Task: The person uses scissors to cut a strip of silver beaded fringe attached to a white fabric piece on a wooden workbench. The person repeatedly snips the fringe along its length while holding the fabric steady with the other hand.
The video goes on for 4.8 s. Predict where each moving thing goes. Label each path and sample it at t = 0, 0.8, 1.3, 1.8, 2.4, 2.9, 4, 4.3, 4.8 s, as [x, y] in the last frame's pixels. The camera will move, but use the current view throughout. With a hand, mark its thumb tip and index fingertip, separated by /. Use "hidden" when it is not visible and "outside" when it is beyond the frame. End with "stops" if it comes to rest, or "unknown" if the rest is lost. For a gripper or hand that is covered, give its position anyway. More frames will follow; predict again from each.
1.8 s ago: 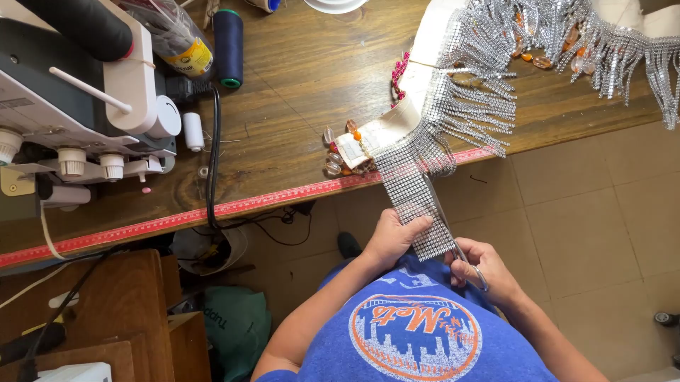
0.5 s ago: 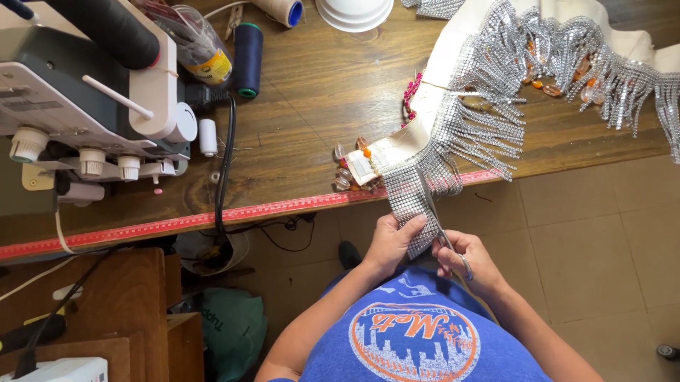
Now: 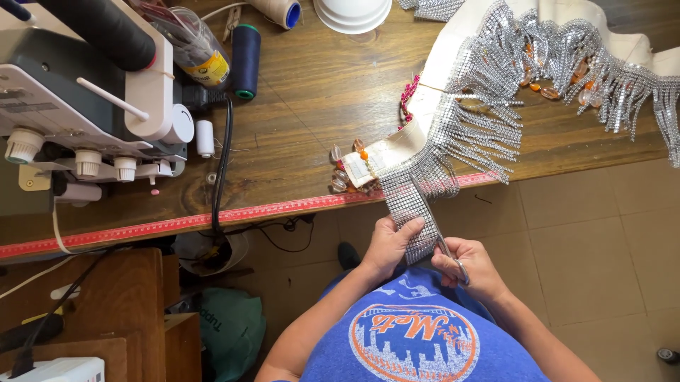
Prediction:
metal scissors: [442, 241] [439, 234] [470, 288] [473, 298] [467, 294] [461, 282] [456, 265] [456, 259] [452, 243]
white fabric band with silver fringe: [457, 98] [457, 99] [461, 101] [463, 113] [459, 114] [456, 112] [454, 109] [456, 108] [460, 113]
left hand: [426, 217]/[423, 219] [426, 221]/[425, 223] [440, 264]/[438, 265] [451, 267]/[443, 252] [450, 267]/[432, 248] [452, 267]/[434, 246] [452, 270]/[439, 250] [454, 271]/[443, 253] [474, 282]/[462, 262]
right hand: [430, 258]/[438, 263] [429, 253]/[437, 258] [474, 316]/[469, 323] [478, 333]/[473, 331] [460, 326]/[466, 329] [455, 310]/[460, 313] [447, 287]/[452, 287] [447, 282]/[455, 283] [439, 258]/[441, 252]

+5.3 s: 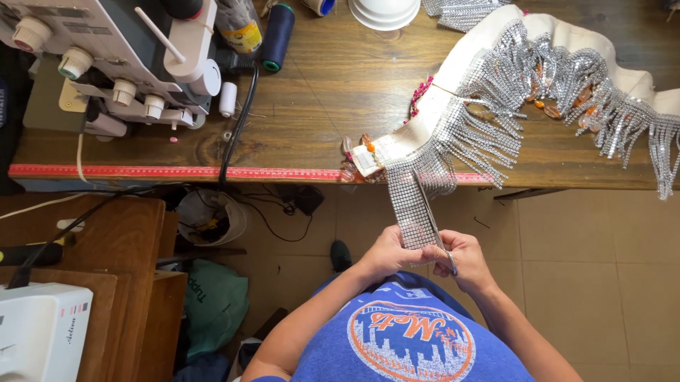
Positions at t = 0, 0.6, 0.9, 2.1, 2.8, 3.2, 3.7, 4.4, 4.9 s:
metal scissors: [435, 228] [430, 209] [428, 207] [413, 164] [412, 167] [405, 171] [412, 251] [388, 262] [386, 258]
white fabric band with silver fringe: [462, 104] [464, 102] [464, 102] [464, 84] [465, 87] [463, 87] [460, 93] [463, 93] [464, 97]
left hand: [440, 255]/[434, 241] [438, 259]/[433, 238] [439, 259]/[435, 238] [402, 130]/[400, 137] [404, 144]/[401, 142] [399, 160]/[396, 144] [387, 215]/[385, 211] [385, 217]/[385, 227] [384, 218]/[383, 229]
right hand: [423, 249]/[428, 248] [415, 223]/[419, 229] [415, 222]/[420, 228] [414, 181]/[401, 194] [404, 181]/[395, 195] [406, 184]/[392, 201] [407, 282]/[408, 284] [367, 279]/[371, 278] [364, 275]/[369, 275]

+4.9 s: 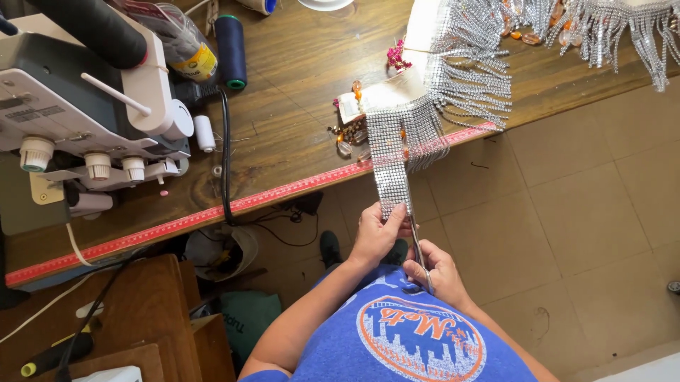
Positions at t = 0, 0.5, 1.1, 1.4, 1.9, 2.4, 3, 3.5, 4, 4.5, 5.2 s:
metal scissors: [416, 240] [416, 236] [418, 239] [417, 226] [415, 220] [413, 201] [411, 195] [410, 185] [410, 180] [415, 185] [440, 251]
left hand: [404, 203]/[405, 213] [405, 202]/[408, 213] [405, 209]/[408, 215] [407, 207]/[408, 218] [409, 208]/[411, 221] [406, 206]/[412, 226] [401, 185]/[395, 183] [413, 194]/[402, 185] [407, 196]/[398, 186] [409, 200]/[404, 196] [424, 218]/[413, 194]
right hand: [401, 263]/[405, 261] [406, 260]/[407, 264] [406, 265]/[414, 272] [403, 243]/[406, 251] [401, 242]/[406, 249] [398, 214]/[400, 220] [398, 216]/[404, 224] [396, 194]/[398, 198] [392, 199]/[400, 208] [403, 203]/[406, 214] [447, 293]/[434, 287]

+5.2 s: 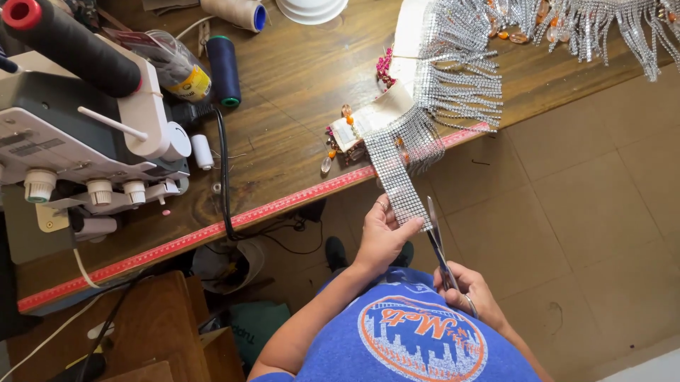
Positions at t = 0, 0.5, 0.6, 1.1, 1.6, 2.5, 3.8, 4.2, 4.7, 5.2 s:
metal scissors: [440, 253] [439, 255] [438, 253] [434, 242] [429, 238] [426, 212] [417, 194] [409, 198] [410, 200] [410, 194]
left hand: [422, 220]/[410, 197] [421, 222]/[406, 200] [420, 222]/[405, 201] [422, 227]/[400, 195] [417, 229]/[396, 198] [411, 195]/[408, 197] [365, 149]/[369, 157] [380, 155]/[379, 163] [384, 162]/[376, 171] [387, 169]/[378, 173]
right hand: [449, 294]/[437, 289] [434, 287]/[443, 290] [430, 288]/[445, 293] [431, 267]/[432, 267] [419, 259]/[431, 266] [415, 234]/[425, 242] [412, 216]/[420, 227] [403, 220]/[408, 227] [406, 219]/[408, 227] [408, 210]/[409, 221]

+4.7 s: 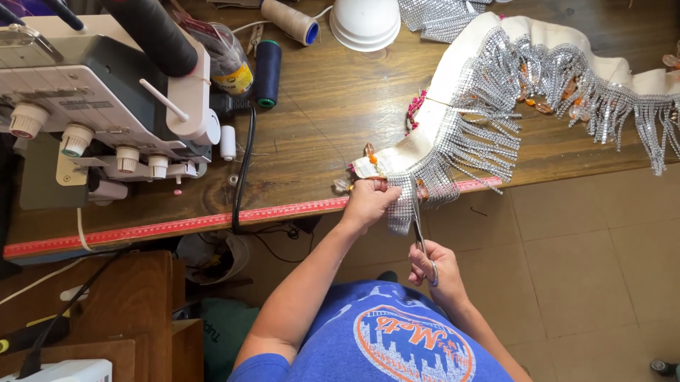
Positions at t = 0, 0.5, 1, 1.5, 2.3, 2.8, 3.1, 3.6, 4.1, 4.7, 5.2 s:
metal scissors: [419, 231] [419, 226] [417, 223] [426, 240] [453, 295] [458, 297] [455, 293] [455, 291] [451, 283] stops
left hand: [402, 190]/[393, 197] [403, 197]/[394, 199] [404, 195]/[396, 197] [407, 219]/[406, 222] [434, 264]/[436, 262] [436, 265]/[436, 262] [436, 264]/[439, 262] [437, 264]/[436, 264] [438, 264]/[438, 265] stops
right hand: [411, 249]/[410, 257] [414, 241]/[412, 251] [407, 244]/[411, 255] [430, 268]/[423, 277] [465, 331]/[452, 328] [473, 330]/[452, 326] [460, 328]/[455, 326] [456, 325]/[462, 328] [456, 315]/[450, 311] [454, 311]/[449, 310] [442, 312]/[454, 318]

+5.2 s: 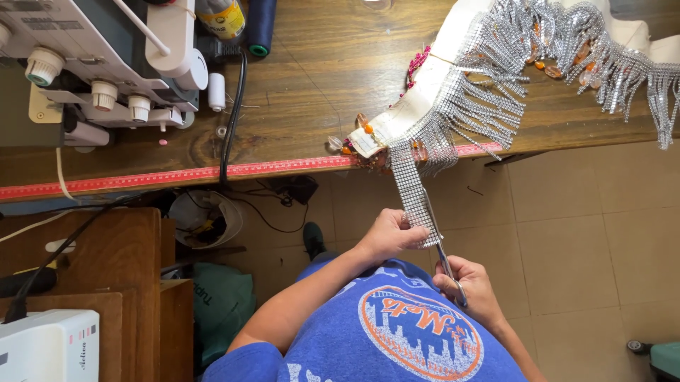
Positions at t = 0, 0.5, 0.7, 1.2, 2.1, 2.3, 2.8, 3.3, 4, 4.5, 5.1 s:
metal scissors: [441, 249] [439, 234] [441, 235] [427, 207] [410, 206] [408, 205] [405, 188] [403, 193] [405, 187] [438, 255] [439, 257]
white fabric band with silver fringe: [462, 73] [463, 76] [465, 75] [468, 73] [470, 61] [467, 62] [464, 63] [465, 63] [466, 63] [471, 67] [472, 73]
left hand: [428, 232]/[427, 235] [434, 235]/[431, 232] [433, 233]/[426, 231] [372, 127]/[374, 136] [398, 163]/[393, 156] [398, 167]/[391, 158] [397, 172]/[392, 161] [397, 178]/[392, 165] [397, 180]/[393, 167] [406, 214]/[401, 198] [419, 223]/[416, 194]
right hand: [430, 277]/[441, 284] [426, 258]/[431, 261] [428, 256]/[434, 260] [421, 239]/[429, 243] [400, 234]/[406, 241] [402, 236]/[403, 242] [396, 213]/[396, 220] [387, 216]/[398, 226] [388, 208]/[397, 218] [440, 284]/[446, 291] [451, 294]/[436, 294]

